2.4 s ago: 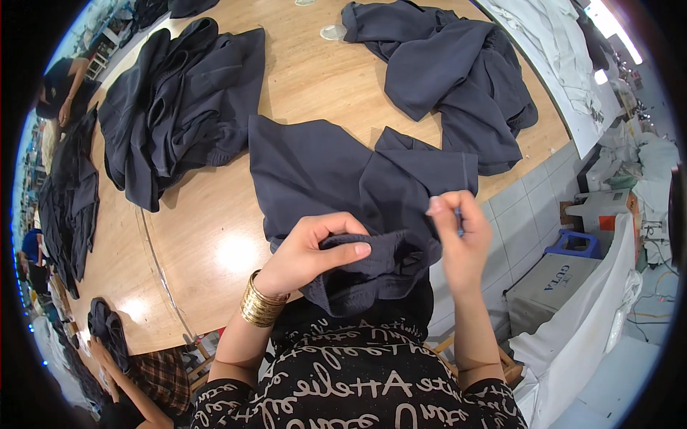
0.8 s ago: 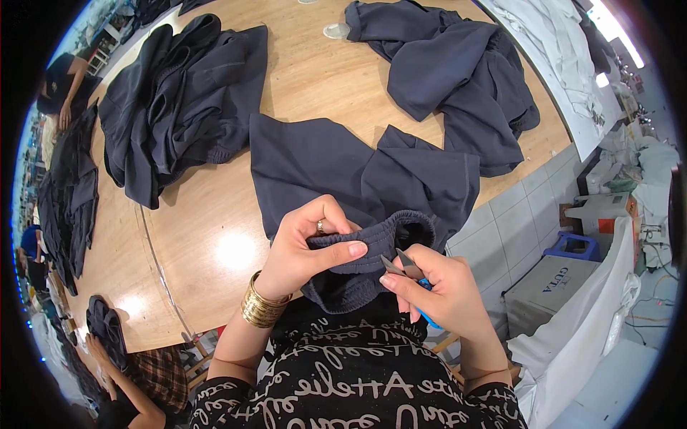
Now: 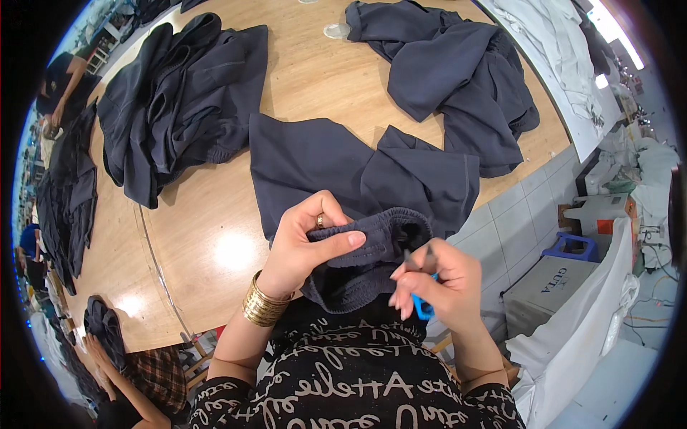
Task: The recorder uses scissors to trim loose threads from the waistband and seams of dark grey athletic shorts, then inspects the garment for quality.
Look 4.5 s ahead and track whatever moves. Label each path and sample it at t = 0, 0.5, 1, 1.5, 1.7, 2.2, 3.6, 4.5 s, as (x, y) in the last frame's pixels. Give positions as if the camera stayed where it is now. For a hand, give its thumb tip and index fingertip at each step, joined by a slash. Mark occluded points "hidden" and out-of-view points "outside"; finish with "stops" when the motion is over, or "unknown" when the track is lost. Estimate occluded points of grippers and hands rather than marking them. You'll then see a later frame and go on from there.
blue-handled thread snips: (422, 281) (417, 253) (408, 252) (411, 262) (412, 260) (423, 246) (412, 256) (414, 260)
right hand: (397, 271)/(399, 271) (398, 263)/(411, 234) (389, 263)/(408, 242) (385, 273)/(407, 260) (386, 271)/(408, 259) (394, 258)/(411, 248) (398, 261)/(414, 248) (387, 246)/(396, 239)

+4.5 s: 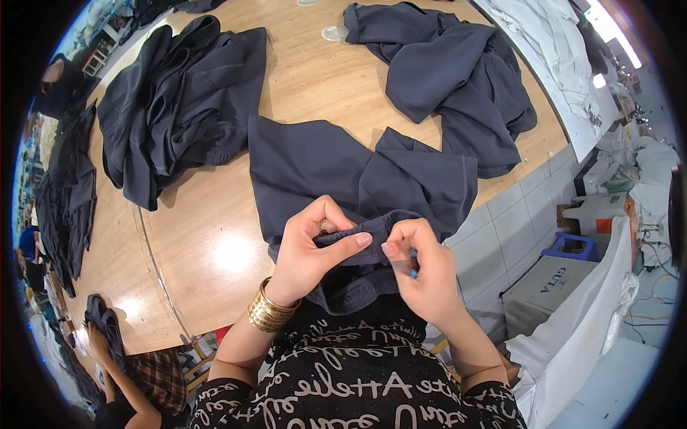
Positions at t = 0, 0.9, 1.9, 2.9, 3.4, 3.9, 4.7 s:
blue-handled thread snips: (413, 261) (410, 258) (399, 253) (434, 241) (404, 258) stops
left hand: (367, 238)/(346, 233) (359, 236)/(338, 230) (360, 238)/(339, 232) (356, 242)/(335, 236) (352, 236)/(331, 230) (352, 237)/(332, 231) (360, 240)/(340, 234)
right hand: (387, 247)/(395, 240) (392, 265)/(408, 258) (389, 262)/(406, 254) (401, 235)/(409, 230) (391, 270)/(405, 248) (389, 271)/(402, 256) (392, 266)/(405, 252)

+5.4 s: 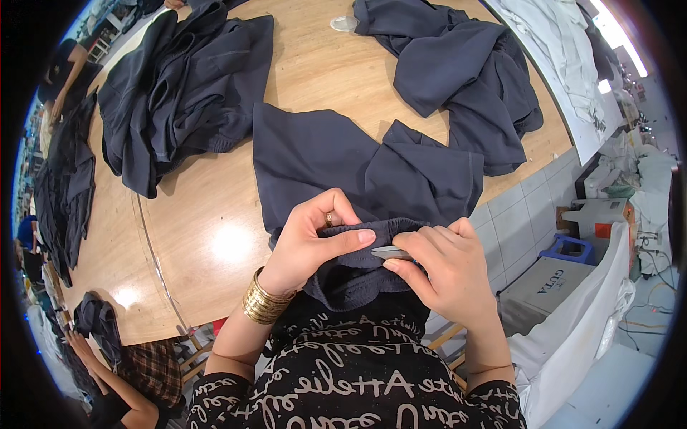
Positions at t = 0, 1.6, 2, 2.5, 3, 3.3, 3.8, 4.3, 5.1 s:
blue-handled thread snips: (397, 254) (430, 249) (401, 242) (537, 165) (541, 160) (393, 167) (490, 150) (531, 158) (478, 142)
dark grey athletic shorts: (365, 198) (366, 200) (347, 184) (372, 140) (361, 170) (337, 196) (356, 194) (352, 180) (346, 183)
left hand: (370, 234)/(351, 229) (361, 227)/(372, 226) (364, 240)/(371, 231) (230, 160)/(248, 135) (216, 169)/(239, 157) (305, 184)/(318, 171) (269, 171)/(279, 138) (214, 184)/(217, 194) (258, 141)/(275, 145)
right hand: (393, 263)/(404, 248) (392, 249)/(401, 238) (379, 250)/(393, 231) (514, 117)/(520, 130) (498, 127)/(500, 132) (366, 216)/(358, 167) (441, 174)/(455, 151) (505, 143)/(507, 151) (440, 144)/(445, 147)

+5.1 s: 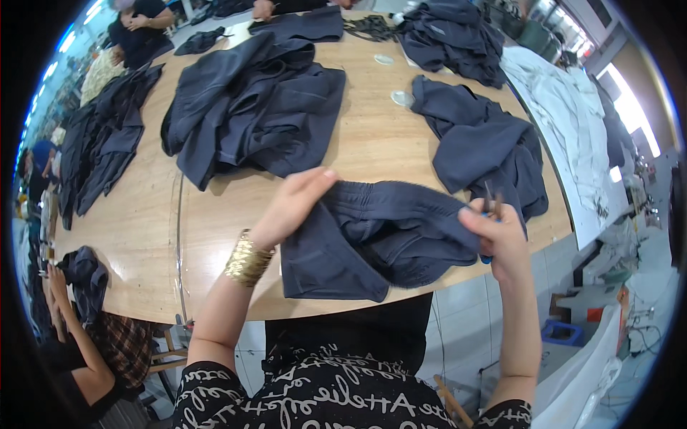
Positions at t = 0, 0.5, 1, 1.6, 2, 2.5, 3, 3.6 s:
blue-handled thread snips: (492, 214) (635, 123) (567, 177) (458, 227) (462, 240) (423, 228) (374, 281) (379, 303)
dark grey athletic shorts: (376, 236) (533, 156) (497, 174) stops
dark grey athletic shorts: (215, 97) (215, 97) (217, 95) (339, 219) (336, 239) (335, 249) (326, 235) (324, 235)
left hand: (328, 180)/(336, 187) (240, 150)/(249, 152) (183, 81)/(180, 81) (233, 112)/(238, 120) (269, 192)/(272, 179) (378, 222)/(377, 216) (315, 234)/(317, 224) (307, 215)/(338, 224)
right hand: (466, 213)/(468, 217) (628, 118)/(632, 109) (555, 174)/(556, 168) (428, 226)/(428, 222) (443, 237)/(444, 234) (399, 224)/(399, 220) (366, 270)/(356, 252) (370, 292)/(362, 272)

